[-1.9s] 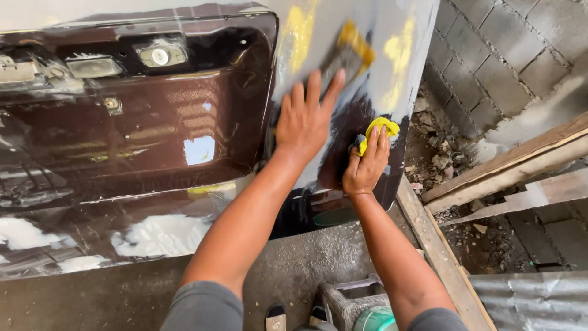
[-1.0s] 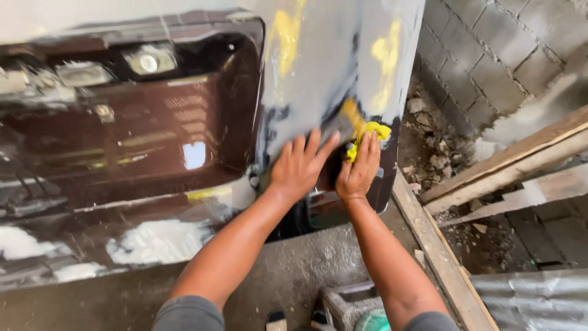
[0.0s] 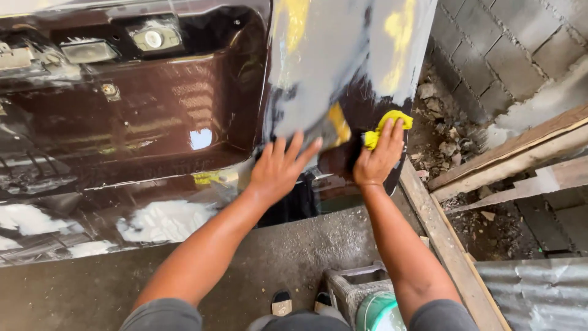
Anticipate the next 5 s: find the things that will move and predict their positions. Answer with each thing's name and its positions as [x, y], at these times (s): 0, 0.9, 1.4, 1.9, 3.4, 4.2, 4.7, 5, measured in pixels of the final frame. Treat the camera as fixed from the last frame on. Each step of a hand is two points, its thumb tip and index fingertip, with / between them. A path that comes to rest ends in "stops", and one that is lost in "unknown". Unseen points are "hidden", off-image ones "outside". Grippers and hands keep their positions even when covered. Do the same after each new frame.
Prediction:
dark sanding block with yellow end: [314, 141] [309, 169] [290, 175] [273, 188] [325, 151] [294, 178] [356, 149] [351, 152]
yellow and grey cloth: [387, 128] [391, 135] [374, 145] [373, 151] [374, 157] [373, 155] [385, 164] [388, 163]
left hand: [291, 160]/[317, 138] [292, 183]/[315, 165] [272, 190]/[298, 174] [256, 202]/[280, 185] [308, 170]/[331, 149] [279, 196]/[302, 178] [344, 168]/[364, 148] [339, 171]/[360, 153]
right hand: [365, 143]/[388, 119] [376, 148]/[396, 124] [357, 163]/[376, 139] [357, 161]/[376, 143] [356, 167]/[379, 149] [353, 170]/[379, 150] [366, 169]/[391, 159] [365, 174]/[393, 159]

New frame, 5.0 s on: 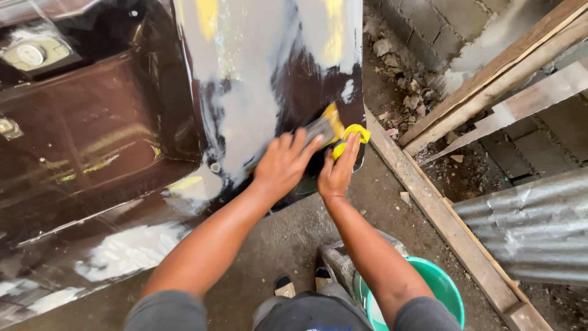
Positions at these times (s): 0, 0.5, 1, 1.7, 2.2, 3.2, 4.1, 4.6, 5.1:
dark sanding block with yellow end: [309, 136] [300, 152] [325, 138] [279, 177] [283, 182] [321, 162] [250, 205] [296, 186] [347, 161]
yellow and grey cloth: [350, 139] [346, 145] [354, 156] [313, 140] [313, 141] [307, 146] [198, 187] [198, 180] [231, 186]
left hand: [301, 157]/[317, 135] [291, 170]/[308, 149] [312, 159]/[329, 138] [281, 177]/[283, 156] [284, 185]/[287, 156] [297, 181]/[292, 172] [224, 197]/[186, 185] [202, 194]/[186, 180] [225, 200]/[229, 184]
right hand: [330, 154]/[353, 133] [330, 160]/[351, 138] [353, 154]/[361, 149] [306, 131]/[322, 130] [337, 139]/[329, 126] [321, 154]/[338, 135] [258, 206]/[260, 192] [302, 199]/[268, 204] [348, 174]/[321, 178]

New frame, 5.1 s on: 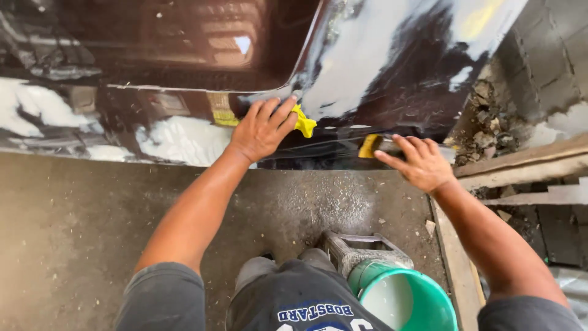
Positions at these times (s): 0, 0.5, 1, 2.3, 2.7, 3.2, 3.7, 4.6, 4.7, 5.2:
dark sanding block with yellow end: [404, 150] [366, 153] [314, 158] [301, 164] [368, 155] [388, 163] [303, 163] [404, 140] [388, 141] [351, 146]
yellow and grey cloth: [294, 118] [271, 134] [284, 127] [328, 109] [321, 108] [317, 111] [319, 109] [320, 104] stops
left hand: [283, 128]/[294, 114] [263, 140]/[270, 128] [269, 131]/[276, 119] [312, 113]/[326, 98] [306, 111]/[316, 97] [299, 112]/[314, 99] [301, 111]/[316, 99] [307, 106]/[315, 92] stops
right hand: [398, 162]/[371, 154] [365, 167]/[340, 158] [314, 171]/[285, 164] [276, 177]/[254, 167] [361, 168]/[336, 162] [378, 176]/[353, 169] [303, 175]/[275, 168] [399, 153]/[371, 148] [387, 152]/[359, 147] [346, 160]/[321, 154]

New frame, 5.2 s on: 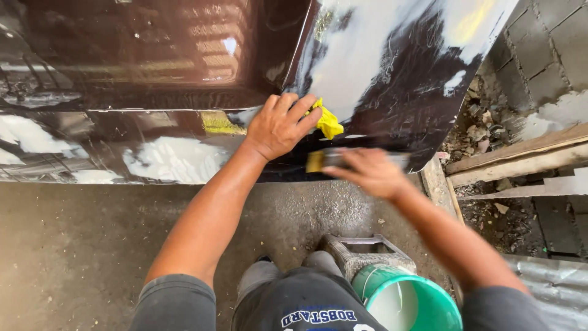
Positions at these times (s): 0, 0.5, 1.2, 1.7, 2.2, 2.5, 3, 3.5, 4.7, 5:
dark sanding block with yellow end: [356, 161] [320, 166] [317, 165] [425, 152] [351, 159] [428, 153] [387, 154] [282, 176] [433, 160] [303, 166]
yellow and grey cloth: [322, 120] [327, 124] [329, 121] [333, 121] [332, 115] [334, 117] [333, 120] [321, 113] stops
left hand: [310, 123]/[318, 108] [311, 126]/[321, 112] [317, 124]/[324, 109] [320, 121]/[327, 107] [316, 118]/[326, 102] [320, 123]/[330, 106] [322, 125]/[326, 111] [310, 122]/[314, 103] stops
right hand: [352, 175]/[326, 170] [298, 170]/[272, 162] [304, 177]/[276, 171] [414, 160]/[418, 148] [342, 161]/[348, 159] [409, 159]/[435, 145] [384, 158]/[377, 155] [279, 179]/[266, 166] [415, 155]/[444, 144] [299, 177]/[294, 166]

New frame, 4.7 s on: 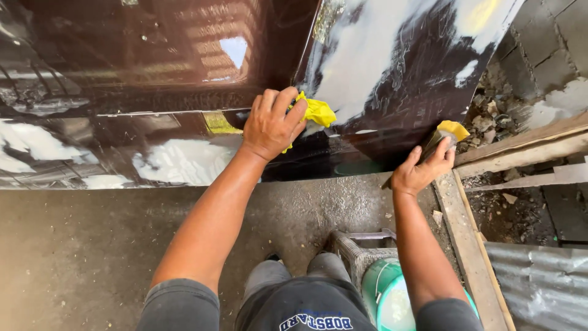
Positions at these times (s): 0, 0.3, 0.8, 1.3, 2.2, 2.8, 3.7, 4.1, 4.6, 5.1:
dark sanding block with yellow end: [429, 153] [299, 168] [410, 146] [447, 144] [308, 155] [331, 154] [298, 163] [437, 156] [408, 180] [347, 189]
yellow and grey cloth: [312, 112] [309, 113] [308, 110] [313, 109] [308, 112] [306, 112] [305, 112] [342, 153] [398, 166] [278, 162]
left hand: [303, 121]/[305, 101] [299, 123]/[300, 103] [299, 119]/[299, 100] [302, 120]/[305, 100] [298, 122]/[300, 101] [295, 122]/[298, 103] [295, 124]/[297, 103] [336, 159]/[346, 133] [379, 172]/[406, 159] [264, 159]/[284, 147]
right hand: [411, 148]/[439, 136] [295, 179]/[289, 168] [397, 144]/[424, 135] [436, 135]/[470, 129] [301, 168]/[303, 153] [321, 164]/[328, 149] [302, 172]/[296, 160] [432, 150]/[467, 140] [413, 170]/[435, 162] [358, 176]/[379, 167]

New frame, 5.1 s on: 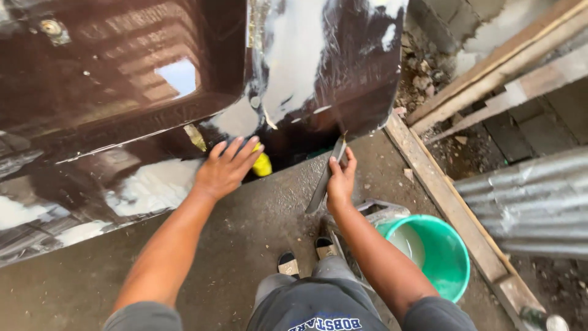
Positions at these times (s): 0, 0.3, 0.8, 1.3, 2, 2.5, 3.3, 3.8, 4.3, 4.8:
dark sanding block with yellow end: [327, 173] [349, 205] [399, 260] [395, 278] [377, 290] [394, 286] [402, 291] [433, 270] [304, 95] [227, 52]
yellow and grey cloth: [257, 161] [349, 175] [399, 237] [403, 254] [385, 270] [401, 262] [415, 268] [440, 245] [229, 48] outside
left hand: [243, 162]/[259, 145] [344, 171]/[351, 154] [401, 227]/[407, 220] [405, 249]/[404, 245] [392, 273]/[388, 271] [404, 267]/[404, 257] [418, 267]/[415, 262] [451, 243]/[443, 247] [238, 82]/[245, 66] outside
right hand: [334, 158]/[351, 146] [363, 187]/[365, 176] [415, 249]/[417, 238] [406, 265]/[407, 266] [397, 278]/[398, 283] [404, 267]/[397, 263] [416, 279]/[407, 270] [446, 264]/[459, 250] [295, 98]/[323, 70] [218, 68]/[235, 40]

